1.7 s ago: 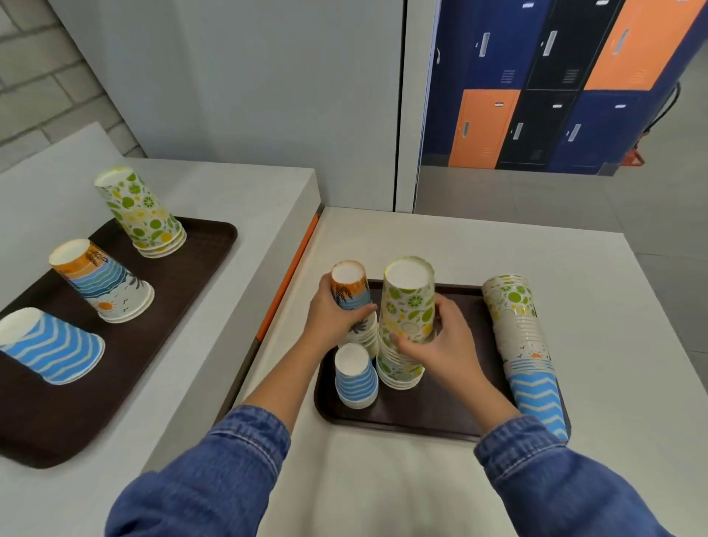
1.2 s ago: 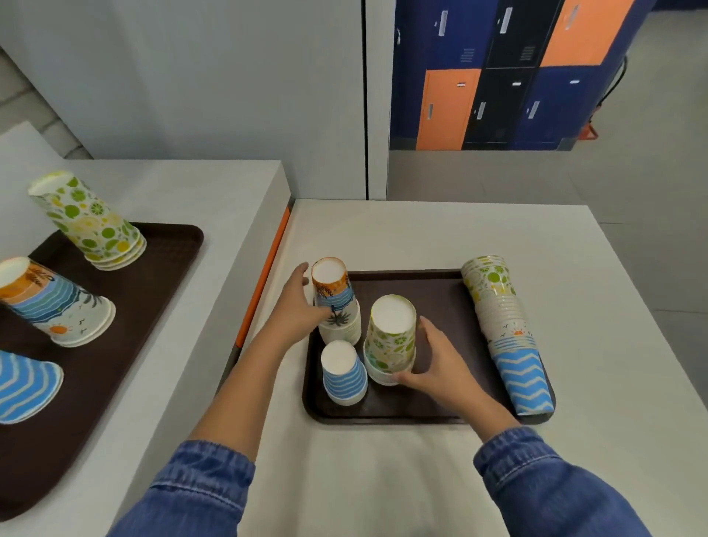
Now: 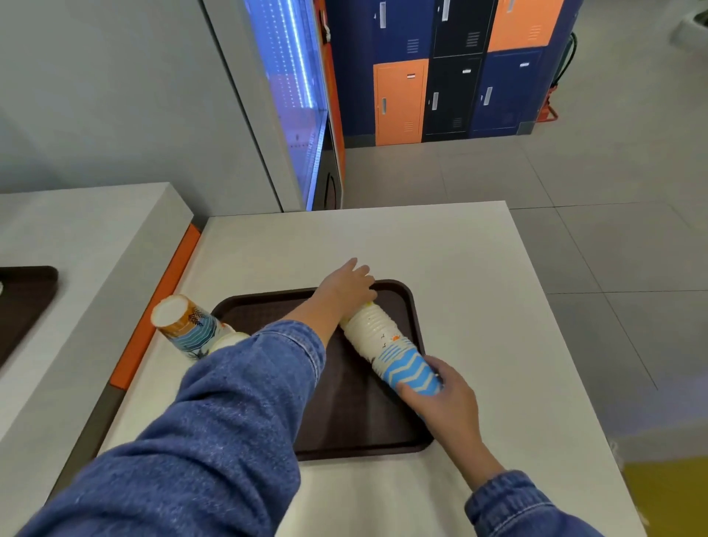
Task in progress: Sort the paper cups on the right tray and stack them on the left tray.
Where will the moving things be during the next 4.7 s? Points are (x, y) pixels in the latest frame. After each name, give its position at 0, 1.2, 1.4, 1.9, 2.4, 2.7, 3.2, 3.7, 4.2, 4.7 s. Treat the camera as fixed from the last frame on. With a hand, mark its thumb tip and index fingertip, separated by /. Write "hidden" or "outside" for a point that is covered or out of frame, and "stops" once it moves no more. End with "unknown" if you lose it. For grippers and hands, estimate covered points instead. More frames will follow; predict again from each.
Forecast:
blue zigzag cup stack: (407, 371) (85, 274) (19, 257) (127, 407) (181, 414) (189, 418) stops
beach print cup stack: (372, 330) (94, 423) (90, 395) outside outside (27, 345) (88, 327) (109, 330) (153, 268) (175, 316)
green citrus cup stack: (352, 311) (108, 533) (88, 528) (27, 526) (55, 493) (58, 477) (70, 459) (76, 445) (50, 435) outside
left hand: (352, 302)/(373, 289) outside/(133, 450) outside/(93, 464) outside/(39, 474) (69, 492)/(46, 457) (76, 481)/(47, 429) (84, 473)/(75, 407) (93, 454)/(78, 401) (37, 493)/(57, 409) (11, 407)/outside
right hand: (400, 386)/(421, 359) (38, 238)/(62, 225) outside/(28, 196) (90, 416)/(118, 360) (134, 446)/(183, 363) outside/(24, 300) (36, 331)/(100, 282) (75, 326)/(119, 297) (109, 265)/(162, 241) (152, 348)/(179, 281)

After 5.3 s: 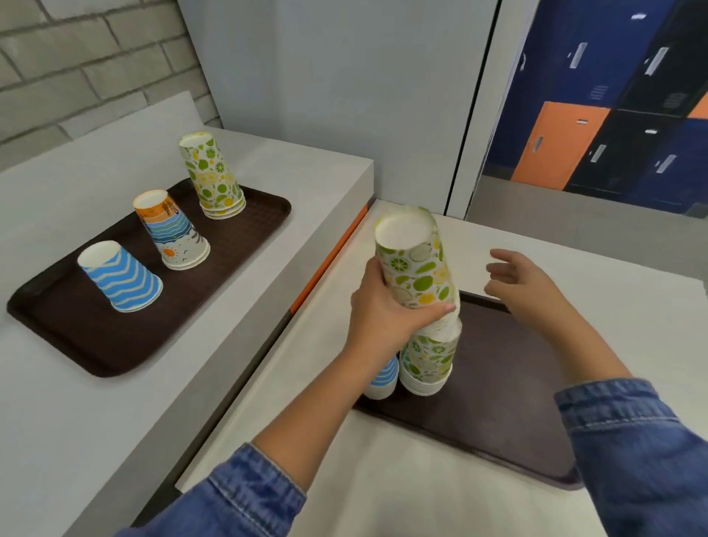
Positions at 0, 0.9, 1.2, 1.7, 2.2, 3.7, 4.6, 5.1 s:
blue zigzag cup stack: (384, 373) (384, 373) (384, 373) (378, 352) (388, 331) (340, 268) (97, 135) (97, 154)
blue zigzag cup stack: (381, 387) (381, 387) (381, 387) (381, 387) (381, 387) (197, 287) (76, 214) (112, 260)
green citrus cup stack: (417, 271) (477, 337) (475, 328) stops
left hand: (458, 308)/(402, 255) (494, 383)/(439, 312) (365, 320)/(367, 306) (329, 358)/(336, 345) (356, 377)/(347, 340) (204, 276)/(178, 268) (82, 206)/(43, 189) (117, 253)/(85, 233)
right hand: (487, 285)/(491, 251) (553, 340)/(547, 328) (419, 356)/(419, 333) (361, 367)/(374, 329) (373, 343)/(391, 308) (331, 263)/(339, 248) (65, 126)/(90, 116) (63, 147)/(84, 137)

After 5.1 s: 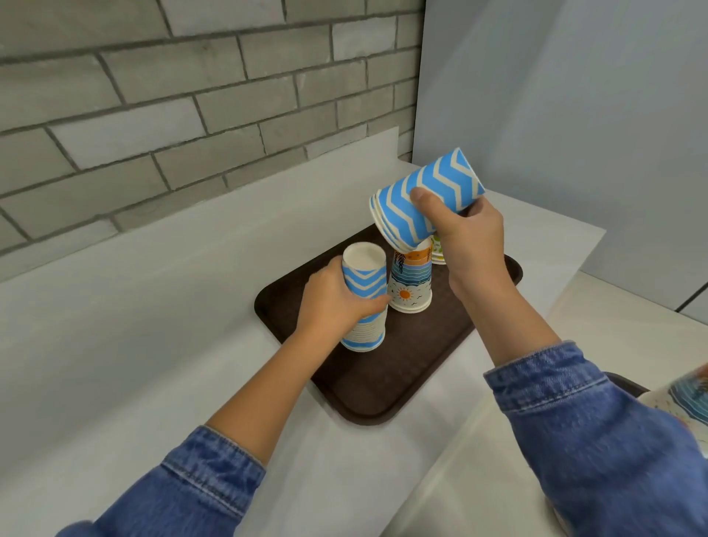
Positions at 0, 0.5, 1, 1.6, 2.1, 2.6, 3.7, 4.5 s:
blue zigzag cup stack: (426, 200) (347, 239) (342, 269) (337, 272) stops
blue zigzag cup stack: (364, 293) (347, 307) stops
beach print cup stack: (686, 399) (686, 399) (686, 399) (686, 399) (696, 397) outside outside outside
beach print cup stack: (657, 447) (657, 447) (657, 447) (657, 447) (657, 447) (657, 447) (679, 418) (652, 335)
left hand: (391, 295)/(359, 266) (371, 310)/(342, 275) (341, 320)/(296, 267) (564, 309)/(571, 285) (637, 387)/(632, 374) (631, 396)/(624, 382) outside/(699, 391) outside/(674, 320)
right hand: (416, 193)/(432, 184) (329, 244)/(349, 220) (323, 292)/(342, 247) outside (684, 393)/outside outside outside outside

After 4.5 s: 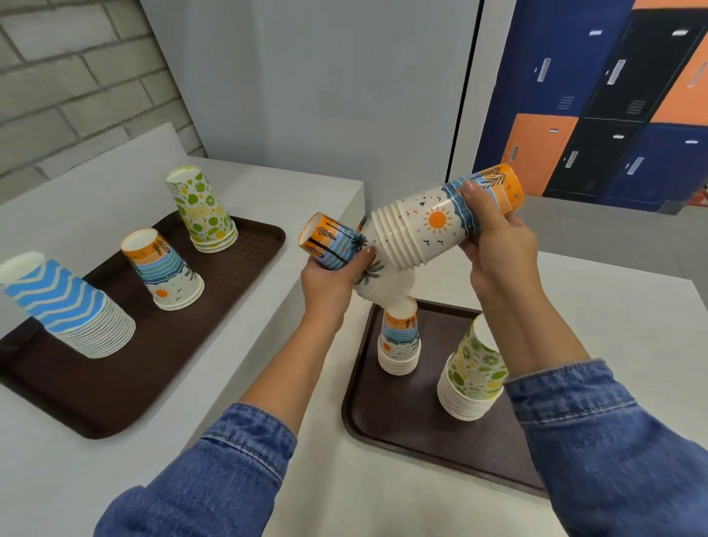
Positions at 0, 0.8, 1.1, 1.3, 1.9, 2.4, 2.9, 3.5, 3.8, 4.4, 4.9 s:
beach print cup stack: (446, 217) (283, 164) (195, 135) (129, 138) (106, 223) (120, 244) stops
beach print cup stack: (354, 259) (123, 190) (156, 252) (150, 249) (154, 281) stops
beach print cup stack: (399, 332) (399, 332) (399, 332) (399, 332) (399, 332) (399, 332) (401, 328) (408, 289) (419, 260) (391, 236) (247, 209)
beach print cup stack: (398, 362) (398, 362) (398, 362) (398, 362) (398, 362) (398, 362) (398, 362) (399, 352) (406, 343) (346, 305) outside
left hand: (369, 253)/(350, 244) (141, 184)/(93, 172) (173, 247)/(130, 243) (166, 243)/(118, 238) (166, 300)/(107, 281) (242, 302)/(240, 292) (333, 323)/(336, 318) (398, 361)/(374, 316) (423, 354)/(407, 318) (362, 298)/(336, 281) (27, 82)/outside
right hand: (464, 188)/(473, 192) (282, 132)/(293, 145) (187, 103)/(206, 105) (103, 113)/(140, 108) (71, 231)/(102, 201) (301, 243)/(318, 221) (381, 330)/(408, 304) (391, 287)/(424, 258) (407, 255)/(439, 236) (395, 222)/(409, 216) (258, 193)/(272, 185)

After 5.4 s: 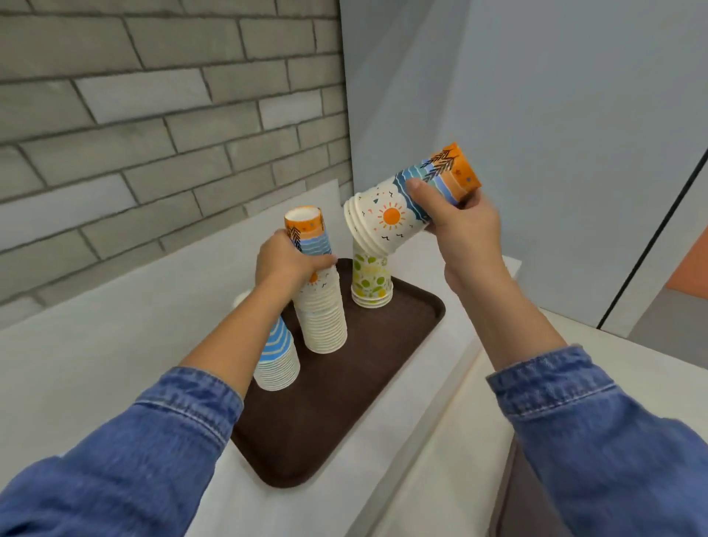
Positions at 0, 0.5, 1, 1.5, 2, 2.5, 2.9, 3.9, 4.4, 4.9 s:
beach print cup stack: (410, 200) (301, 180) (303, 240) stops
beach print cup stack: (312, 252) (312, 266) (315, 289) stops
green citrus cup stack: outside outside outside outside outside outside outside outside (584, 304) (495, 229)
green citrus cup stack: outside outside outside outside outside outside outside (570, 410) (391, 169) (372, 242)
left hand: (337, 255)/(304, 242) (331, 274)/(282, 255) (286, 267)/(238, 228) (488, 341)/(486, 316) (607, 493)/(599, 470) (624, 510)/(608, 480) outside/(703, 510) (643, 438)/(577, 384) (433, 167)/(383, 148) (399, 233)/(363, 225)
right hand: (408, 187)/(428, 179) (277, 176)/(299, 156) (278, 254)/(302, 214) (683, 390)/(698, 347) outside outside outside outside (590, 278)/(586, 282) (495, 206)/(497, 213)

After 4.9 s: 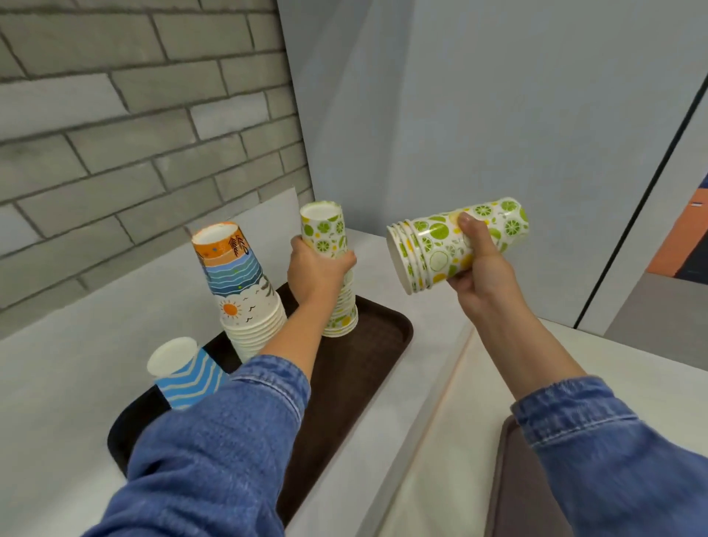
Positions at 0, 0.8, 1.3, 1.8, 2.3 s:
green citrus cup stack: (457, 244) (315, 234) (306, 251) (299, 253) (300, 255)
green citrus cup stack: (329, 260) (333, 311) stops
left hand: (353, 252)/(313, 244) (361, 346)/(301, 319) (288, 368)/(290, 349) (211, 344)/(151, 326) (211, 359)/(161, 332)
right hand: (454, 219)/(458, 225) (293, 244)/(319, 217) (289, 266)/(310, 235) (287, 276)/(310, 235) (293, 284)/(314, 248)

